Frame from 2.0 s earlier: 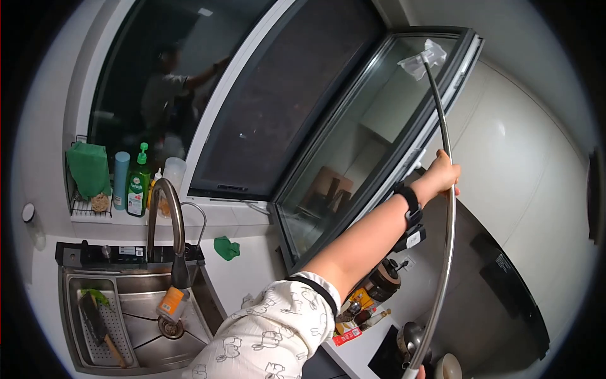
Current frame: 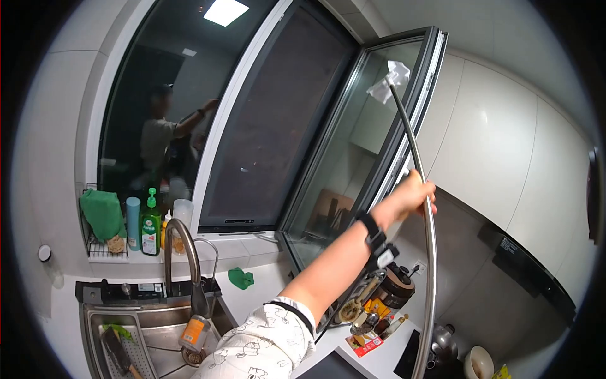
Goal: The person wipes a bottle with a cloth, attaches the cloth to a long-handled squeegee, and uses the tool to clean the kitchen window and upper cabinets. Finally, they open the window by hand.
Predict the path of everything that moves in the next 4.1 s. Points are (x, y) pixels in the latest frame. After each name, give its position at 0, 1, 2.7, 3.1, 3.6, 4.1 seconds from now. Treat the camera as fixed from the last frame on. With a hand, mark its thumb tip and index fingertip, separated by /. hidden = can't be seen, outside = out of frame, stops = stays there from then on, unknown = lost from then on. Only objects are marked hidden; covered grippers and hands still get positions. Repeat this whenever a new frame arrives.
long-handled squeegee with white cloth: (422, 180) (424, 137) hidden (374, 181) (350, 219) (315, 302)
left hand: (431, 172)/(422, 167) (435, 148)/(410, 124) unknown
right hand: outside/(418, 371) (446, 275)/(452, 254) unknown

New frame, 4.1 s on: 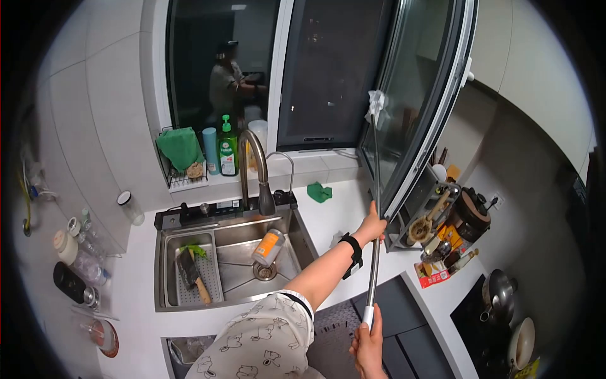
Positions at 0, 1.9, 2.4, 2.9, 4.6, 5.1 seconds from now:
long-handled squeegee with white cloth: (378, 204) hidden hidden (497, 163) hidden (309, 99)

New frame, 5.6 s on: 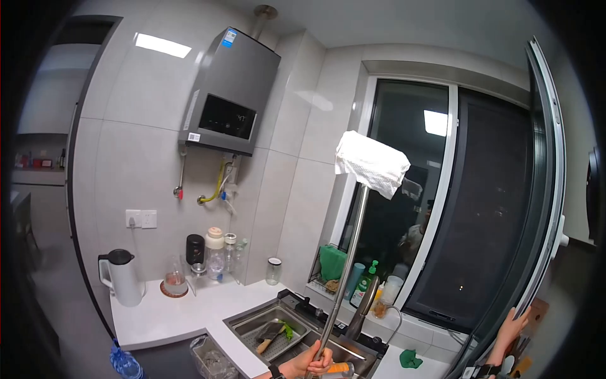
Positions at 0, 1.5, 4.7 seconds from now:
long-handled squeegee with white cloth: (348, 263) (450, 264) hidden
white-framed window sash with handle: (532, 223) (490, 226) (490, 226)
left hand: (317, 340)/(324, 363) (457, 303)/(456, 292) unknown
right hand: (515, 310)/(530, 305) outside unknown

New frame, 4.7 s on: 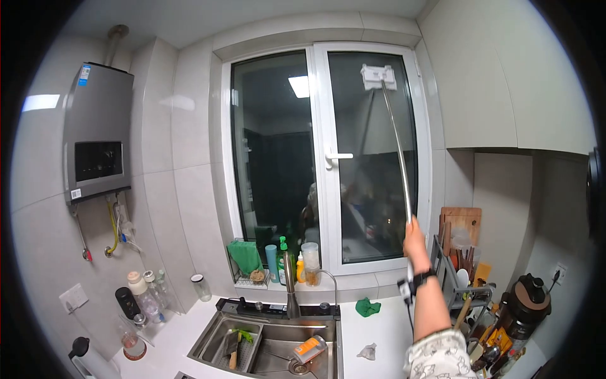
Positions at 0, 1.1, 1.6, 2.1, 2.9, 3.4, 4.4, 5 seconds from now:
long-handled squeegee with white cloth: hidden hidden hidden (409, 282) (401, 323) (394, 285) (375, 274) (374, 326)

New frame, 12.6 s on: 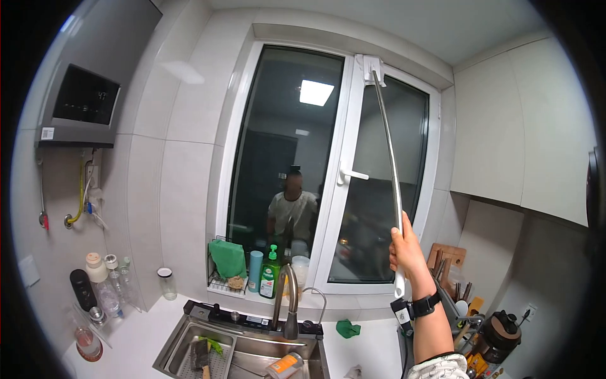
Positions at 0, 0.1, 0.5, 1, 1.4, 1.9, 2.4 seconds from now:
long-handled squeegee with white cloth: hidden hidden hidden (335, 232) (332, 161) (346, 226) (321, 171)

